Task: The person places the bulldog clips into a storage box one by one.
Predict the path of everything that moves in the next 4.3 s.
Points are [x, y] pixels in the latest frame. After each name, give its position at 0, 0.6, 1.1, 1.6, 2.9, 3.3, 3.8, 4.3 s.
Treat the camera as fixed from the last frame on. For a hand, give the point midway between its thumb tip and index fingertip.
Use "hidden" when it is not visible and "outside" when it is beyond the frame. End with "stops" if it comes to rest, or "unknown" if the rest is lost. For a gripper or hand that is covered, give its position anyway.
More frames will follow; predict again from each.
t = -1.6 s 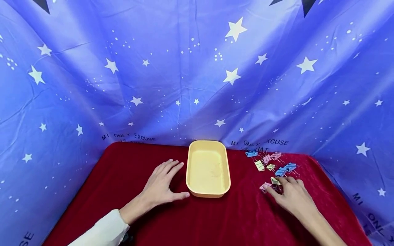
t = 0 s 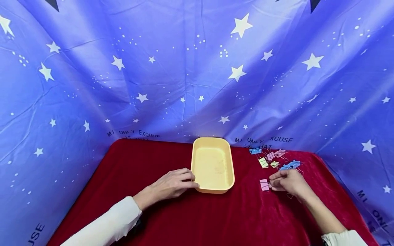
pink bulldog clip: [265, 184] [260, 186] [259, 182] [254, 174] [244, 156] [240, 153] [235, 151] [230, 148]
right hand: [277, 183] [273, 185] [271, 183] [266, 175] [256, 157] [253, 154] [247, 150] [243, 147]

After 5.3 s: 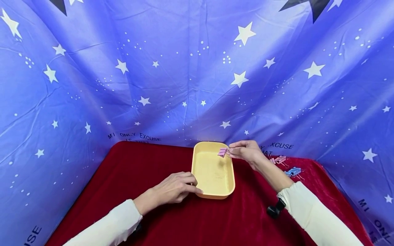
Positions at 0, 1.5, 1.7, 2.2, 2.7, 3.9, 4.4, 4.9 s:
pink bulldog clip: [222, 152] [217, 159] stops
right hand: [235, 149] [229, 150] [231, 151] [237, 152] [245, 155] [262, 164] [275, 169] [287, 174]

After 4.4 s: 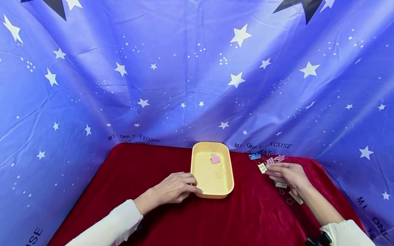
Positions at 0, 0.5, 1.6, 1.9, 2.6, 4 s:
right hand: [273, 168] [285, 172] [299, 193] [301, 194] [303, 192] unknown

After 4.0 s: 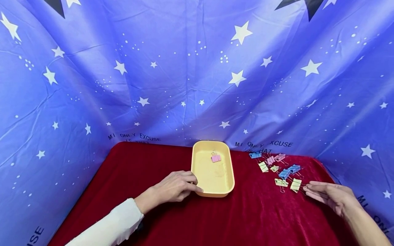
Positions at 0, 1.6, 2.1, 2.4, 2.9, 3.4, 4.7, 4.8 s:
yellow bulldog clip: hidden [302, 174] [289, 167] [278, 163] [264, 161] [253, 159] [230, 152] [228, 152]

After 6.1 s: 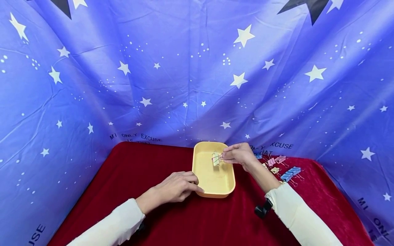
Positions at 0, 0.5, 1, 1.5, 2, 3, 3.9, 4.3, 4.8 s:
yellow bulldog clip: [215, 159] [216, 174] stops
right hand: [228, 154] [233, 155] [243, 156] [253, 157] [264, 159] [283, 173] [295, 183] [293, 186] [289, 186]

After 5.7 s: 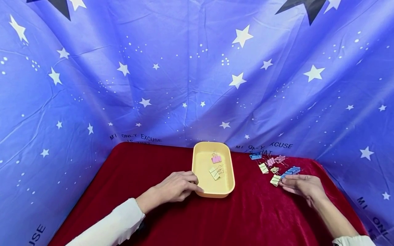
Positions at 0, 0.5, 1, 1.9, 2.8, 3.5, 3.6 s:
yellow bulldog clip: [275, 180] [270, 175] [262, 169] [247, 178] [247, 178] [247, 165] [245, 163]
right hand: [290, 180] [286, 177] [277, 172] [265, 172] [260, 177] [259, 164] [257, 162]

